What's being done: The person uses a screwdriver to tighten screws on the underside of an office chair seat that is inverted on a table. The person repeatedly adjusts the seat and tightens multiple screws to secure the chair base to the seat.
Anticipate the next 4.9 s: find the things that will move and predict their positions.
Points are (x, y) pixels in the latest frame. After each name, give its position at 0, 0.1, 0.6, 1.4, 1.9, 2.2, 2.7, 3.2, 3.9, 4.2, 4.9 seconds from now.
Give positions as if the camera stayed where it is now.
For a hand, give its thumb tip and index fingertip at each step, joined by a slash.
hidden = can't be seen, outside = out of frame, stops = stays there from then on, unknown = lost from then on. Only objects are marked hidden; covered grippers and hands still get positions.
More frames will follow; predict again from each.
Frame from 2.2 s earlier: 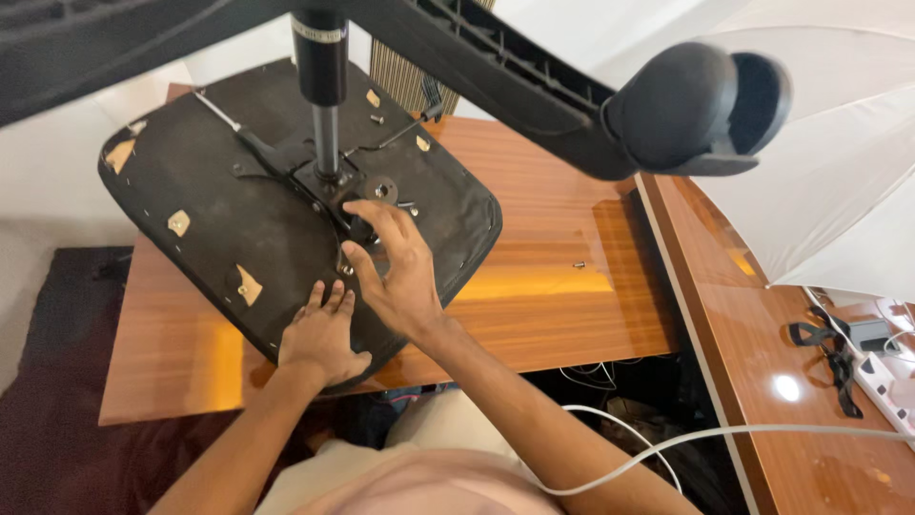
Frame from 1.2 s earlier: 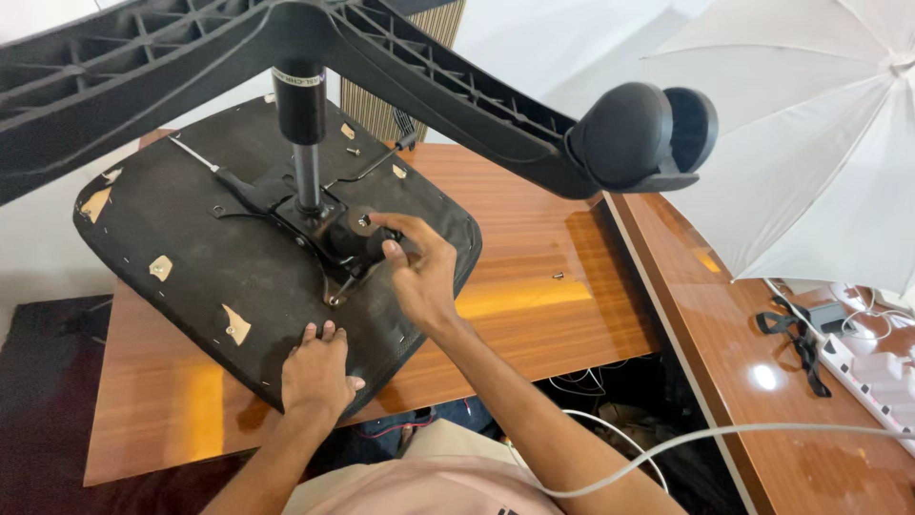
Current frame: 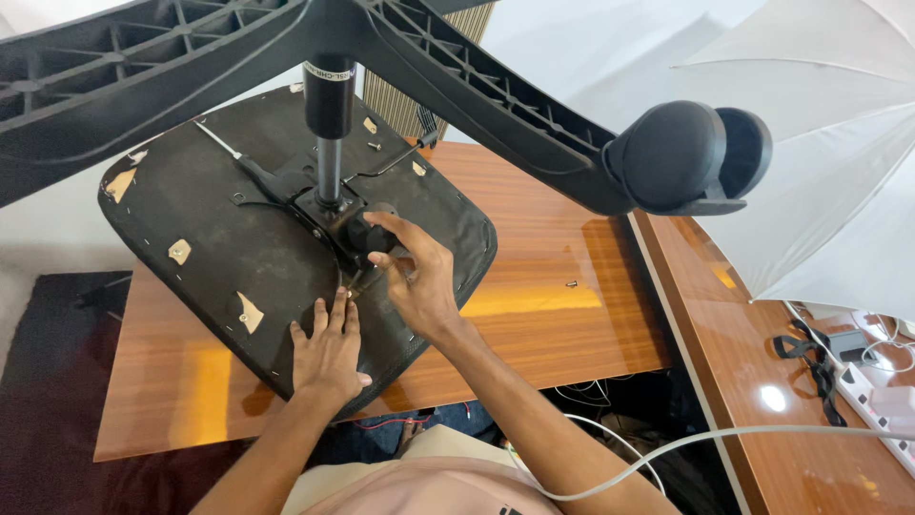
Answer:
left hand: (365, 385)/(349, 302) (366, 383)/(349, 301) (366, 381)/(349, 300) (362, 383)/(351, 315) (363, 386)/(348, 301) (357, 390)/(349, 288) (358, 391)/(350, 290) (358, 393)/(348, 296) (330, 390)/(352, 301) stops
right hand: (373, 253)/(370, 213) (376, 253)/(371, 211) (366, 255)/(383, 208) (377, 270)/(353, 230) (363, 254)/(347, 227) (361, 256)/(360, 231) (372, 246)/(369, 223) (373, 243)/(368, 219) (399, 235)/(379, 211) (379, 238)/(374, 220) (387, 242)/(373, 212)

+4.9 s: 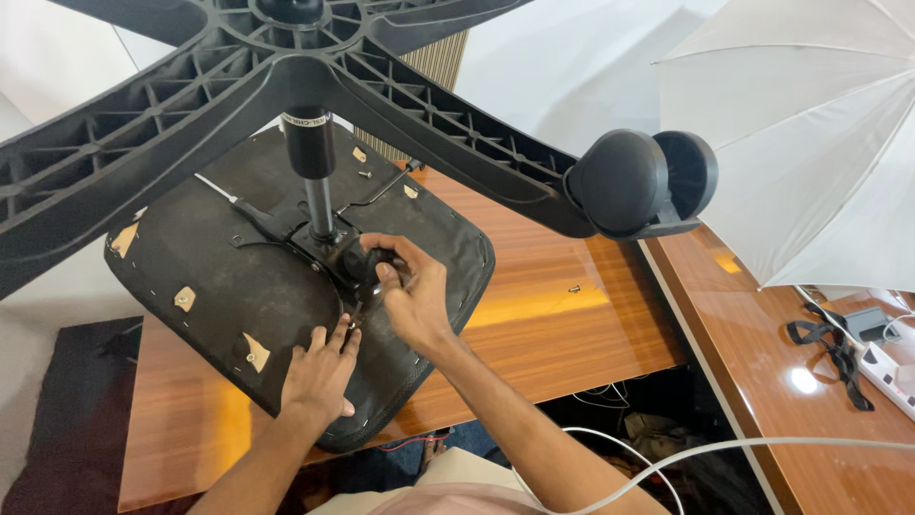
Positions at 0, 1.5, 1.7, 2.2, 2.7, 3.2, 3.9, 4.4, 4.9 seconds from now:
black round tension knob: (377, 263) (362, 273) (361, 275) (366, 279) (371, 278) (376, 280) (377, 281) (376, 279) (381, 286)
left hand: (345, 417)/(354, 329) (347, 417)/(358, 319) (347, 416)/(358, 316) (344, 414)/(358, 314) (343, 405)/(358, 314) (345, 404)/(358, 317) (346, 390)/(372, 319) (340, 387)/(366, 325) (372, 340)/(371, 305)
right hand: (382, 269)/(364, 242) (369, 281)/(347, 254) (353, 281)/(347, 257) (358, 286)/(348, 264) (381, 284)/(358, 256) (388, 291)/(357, 257) (371, 296)/(367, 264) (376, 292)/(368, 267) (371, 301)/(363, 282)

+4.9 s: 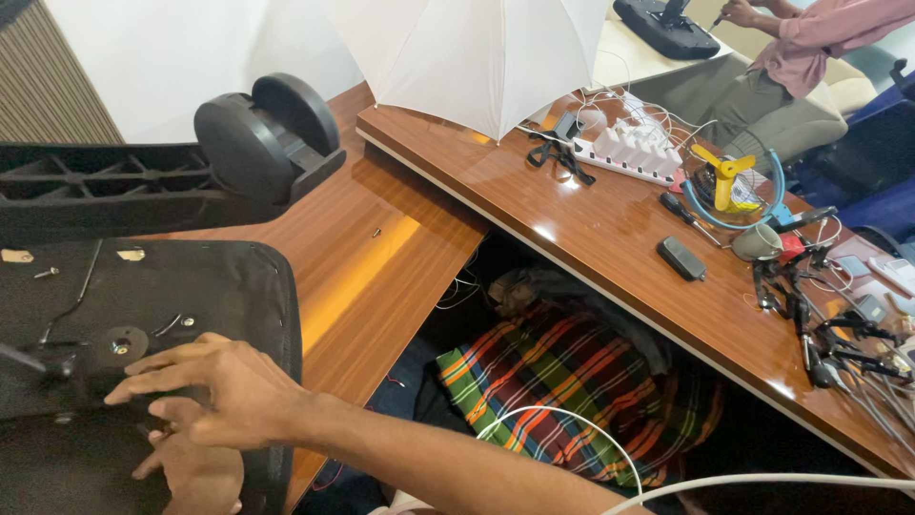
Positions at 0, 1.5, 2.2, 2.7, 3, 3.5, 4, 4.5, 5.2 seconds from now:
black round tension knob: (157, 395) (130, 395) (119, 423) (124, 418) (134, 415) (138, 401) (134, 395) (122, 380) (131, 372)
left hand: (228, 431)/(200, 400) (231, 506)/(184, 432) (241, 511)/(186, 445) (246, 514)/(206, 481) outside/(206, 457) (241, 509)/(197, 428) outside/(194, 439) outside/(177, 442) outside/(168, 455)
right hand: (157, 418)/(126, 408) (147, 410)/(89, 373) (150, 430)/(62, 421) (157, 436)/(65, 434) (121, 439)/(81, 424) (132, 411)/(110, 400) (104, 419)/(73, 394) (110, 400)/(90, 378) (137, 378)/(90, 357)

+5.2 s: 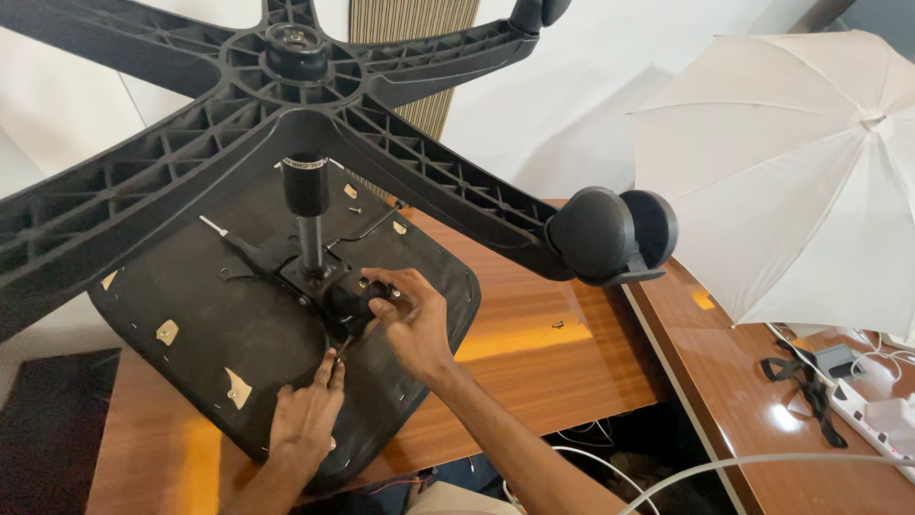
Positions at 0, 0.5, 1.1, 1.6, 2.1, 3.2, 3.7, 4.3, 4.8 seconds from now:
black round tension knob: (375, 296) (369, 296) (350, 299) (350, 297) (353, 303) (350, 315) stops
left hand: (321, 445)/(334, 360) (320, 449)/(329, 373) (319, 449)/(331, 366) (316, 448)/(336, 365) (319, 449)/(335, 366) (320, 450)/(327, 378) stops
right hand: (374, 302)/(364, 272) (365, 308)/(358, 279) (357, 310)/(340, 279) (358, 305)/(341, 277) (357, 316)/(339, 283) (356, 322)/(329, 300) (362, 335)/(333, 307) (359, 339)/(338, 308) (356, 328)/(329, 300)

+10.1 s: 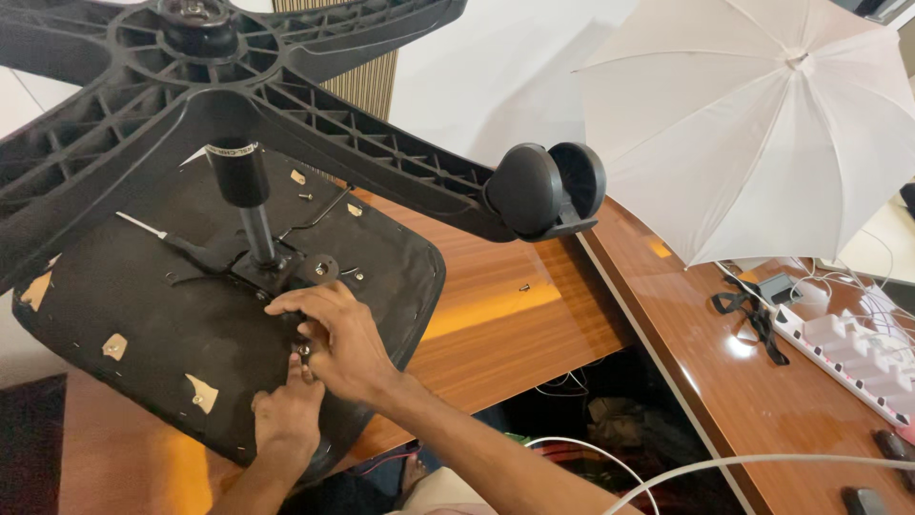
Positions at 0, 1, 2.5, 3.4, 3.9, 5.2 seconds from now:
black office chair: (239, 296) (239, 296) (239, 296) (239, 296) (239, 296) (272, 298)
black round tension knob: (293, 323) (299, 319) (304, 308) (302, 307) (306, 300) (449, 246)
left hand: (304, 409)/(308, 381) (305, 409)/(313, 376) (295, 415)/(301, 369) (290, 420)/(297, 370) (289, 427)/(297, 374) (309, 455)/(253, 483)
right hand: (316, 336)/(273, 307) (312, 345)/(280, 306) (293, 320)/(282, 292) (295, 317)/(288, 294) (297, 312)/(293, 289) (429, 266)/(449, 252)

